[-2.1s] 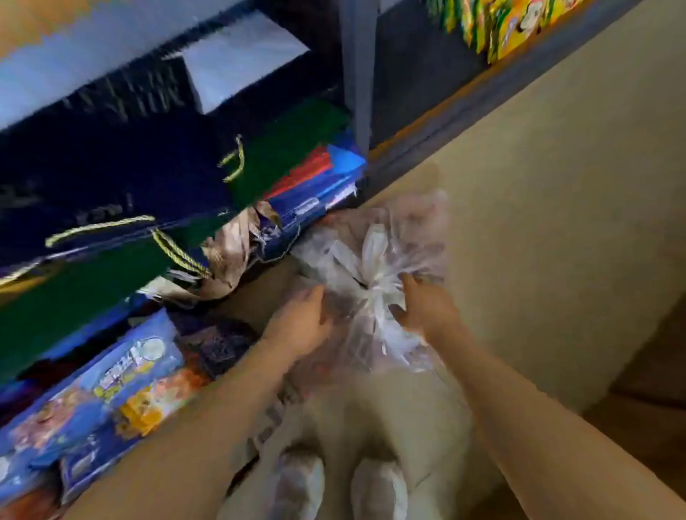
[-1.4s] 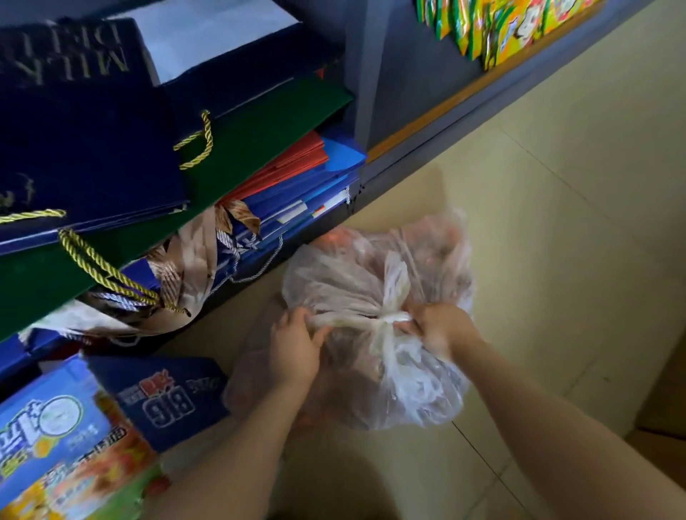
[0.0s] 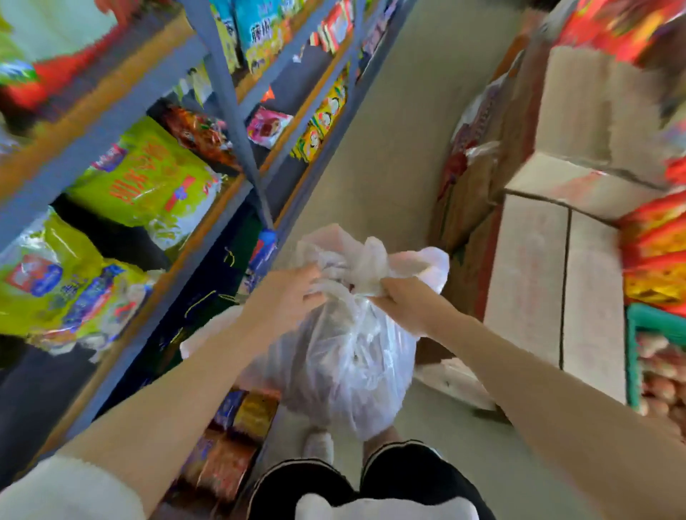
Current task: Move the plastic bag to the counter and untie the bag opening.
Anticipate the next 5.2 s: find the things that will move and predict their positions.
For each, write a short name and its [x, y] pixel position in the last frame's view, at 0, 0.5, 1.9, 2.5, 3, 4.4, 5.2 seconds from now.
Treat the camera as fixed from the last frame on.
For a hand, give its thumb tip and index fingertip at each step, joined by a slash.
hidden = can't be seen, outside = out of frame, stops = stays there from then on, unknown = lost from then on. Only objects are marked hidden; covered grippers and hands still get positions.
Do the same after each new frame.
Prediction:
translucent plastic bag of snacks: [341, 343] outside outside outside outside outside outside
left hand: [328, 290]/[318, 277] [522, 499]/[506, 494] outside outside outside outside outside
right hand: [366, 292]/[385, 309] [558, 500]/outside outside outside outside outside outside

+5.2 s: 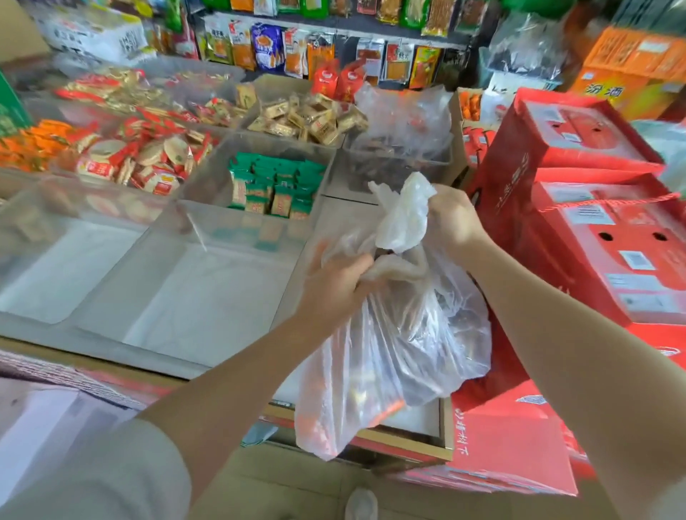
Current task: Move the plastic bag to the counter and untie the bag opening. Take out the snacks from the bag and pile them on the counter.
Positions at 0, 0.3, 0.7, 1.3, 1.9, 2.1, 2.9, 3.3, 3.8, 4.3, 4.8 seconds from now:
translucent plastic bag of snacks: [386, 327] [382, 339] [383, 332] [380, 334] [373, 334] [377, 331] [371, 325] [374, 332] [373, 334] [389, 292] [370, 293]
left hand: [375, 271]/[370, 282] [353, 282]/[355, 290] [371, 299]/[374, 290] [374, 317]/[374, 309] [295, 337]/[311, 345] [379, 351]/[375, 326] [357, 282]/[365, 275] [316, 251]/[332, 238] [386, 272]/[405, 247] [390, 196]/[384, 211] [328, 172]/[323, 171]
right hand: [422, 210]/[427, 214] [382, 260]/[381, 257] [377, 277]/[364, 273] [396, 290]/[395, 285] [420, 255]/[416, 240] [387, 290]/[376, 260] [409, 274]/[394, 255] [464, 366]/[473, 351] [437, 288]/[442, 251] [465, 194]/[457, 205] [451, 212]/[463, 220]

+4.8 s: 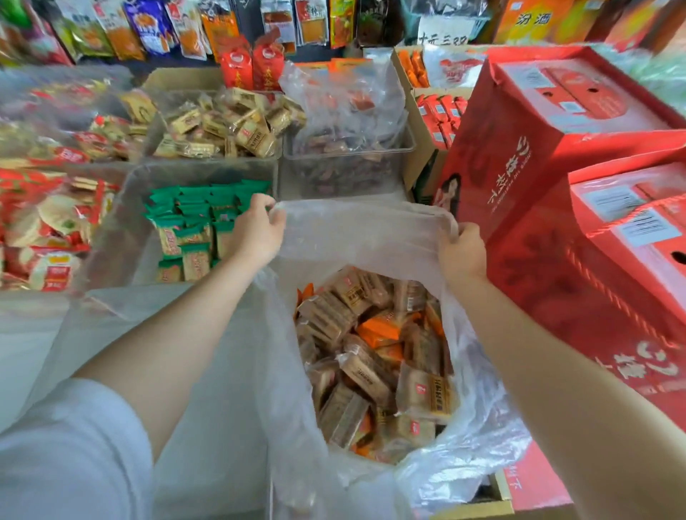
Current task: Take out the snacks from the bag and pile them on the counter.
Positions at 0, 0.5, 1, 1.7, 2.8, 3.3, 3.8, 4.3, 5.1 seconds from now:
translucent plastic bag of snacks: [381, 365] [380, 355] [381, 360] [380, 348] [435, 406] [411, 388] stops
brown wrapped biscuit packet: hidden hidden hidden hidden [361, 369] [387, 303] [287, 245] [302, 202] [323, 222]
brown wrapped biscuit packet: hidden hidden hidden hidden hidden hidden [340, 314] [388, 238] [348, 220]
left hand: [280, 210]/[272, 207] [332, 470]/[329, 434] [312, 402]/[299, 406] outside [320, 306]/[355, 282] [355, 313]/[361, 280] [288, 261]/[278, 245] [300, 210]/[294, 201] [308, 221]/[301, 218]
right hand: [444, 226]/[456, 228] [411, 420]/[417, 432] [483, 450]/[488, 439] [437, 466]/[427, 450] [353, 376]/[361, 349] [383, 308]/[388, 297] [326, 321]/[339, 312] [387, 232]/[393, 221] [356, 208]/[353, 206]

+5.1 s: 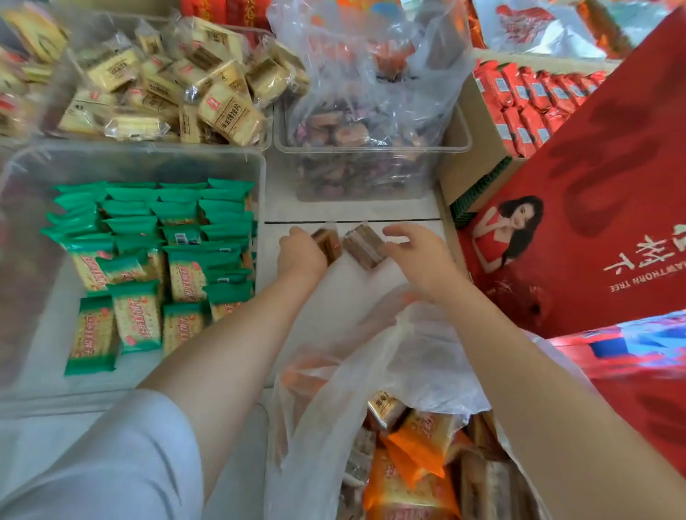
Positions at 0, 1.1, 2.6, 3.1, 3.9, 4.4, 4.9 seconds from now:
brown wrapped biscuit packet: [328, 243] [337, 267] stops
brown wrapped biscuit packet: hidden hidden [402, 243] [395, 231] stops
brown wrapped biscuit packet: hidden hidden [319, 255] [290, 261] [308, 250] stops
handful of brown biscuit packets: hidden hidden hidden hidden hidden outside [491, 507]
left hand: [308, 246]/[298, 238] [348, 475]/[362, 415] [361, 290]/[318, 245] [346, 272]/[316, 229] outside/[354, 471] outside outside
right hand: [384, 241]/[378, 234] outside/[446, 474] [390, 242]/[426, 227] [420, 218]/[412, 215] [463, 495]/[496, 432] outside outside/[480, 472]

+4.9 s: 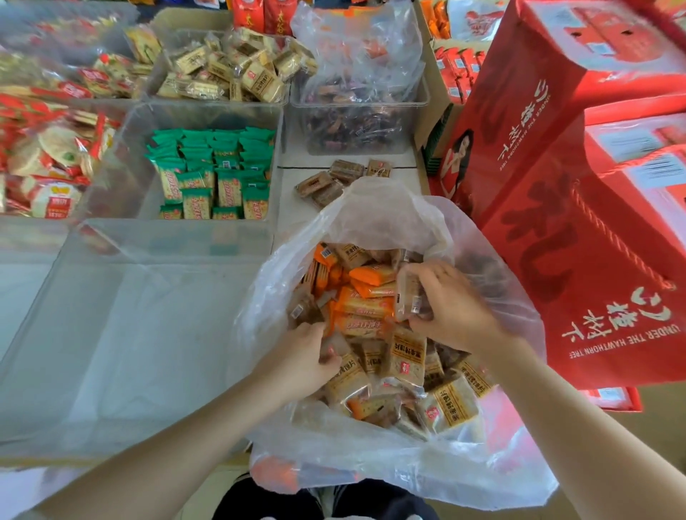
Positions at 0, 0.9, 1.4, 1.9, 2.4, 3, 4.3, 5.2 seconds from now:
handful of brown biscuit packets: [341, 370] [320, 185] [333, 212] [320, 212] [314, 206] [305, 195] stops
handful of brown biscuit packets: [409, 295] [423, 215] [388, 166] [358, 190] stops
handful of brown biscuit packets: hidden hidden hidden hidden hidden [386, 371] [412, 318] [357, 168]
left hand: [343, 352]/[332, 335] [332, 188]/[310, 162] [328, 218]/[329, 192] [315, 213]/[312, 185] [320, 188]/[322, 156] [346, 299]/[349, 304] [338, 187]/[325, 147] [326, 165]/[330, 155]
right hand: [403, 315]/[401, 270] [397, 239]/[426, 193] [369, 178]/[397, 160] [353, 204]/[354, 174] [360, 170]/[360, 171] [363, 381]/[361, 326] [410, 319]/[417, 304] [368, 137]/[365, 160]

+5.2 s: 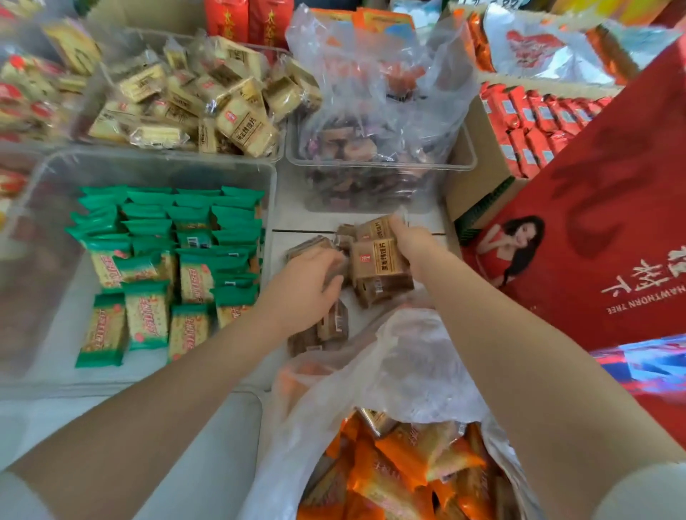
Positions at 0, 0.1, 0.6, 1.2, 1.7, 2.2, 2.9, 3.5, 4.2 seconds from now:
handful of brown biscuit packets: [336, 281] [333, 319] [333, 319] hidden hidden hidden hidden hidden hidden
handful of brown biscuit packets: hidden hidden hidden hidden outside outside [430, 416] [351, 296] [363, 269]
handful of brown biscuit packets: hidden hidden hidden outside outside outside [581, 446] [430, 254] [424, 276]
left hand: [342, 270]/[346, 249] [349, 271]/[357, 250] outside outside outside outside [445, 442]/[427, 375] [353, 307]/[352, 273] [351, 291]/[356, 254]
right hand: [393, 211]/[386, 236] [397, 211]/[395, 234] outside outside outside outside [563, 462]/[588, 416] [431, 212]/[442, 221] [479, 263]/[467, 261]

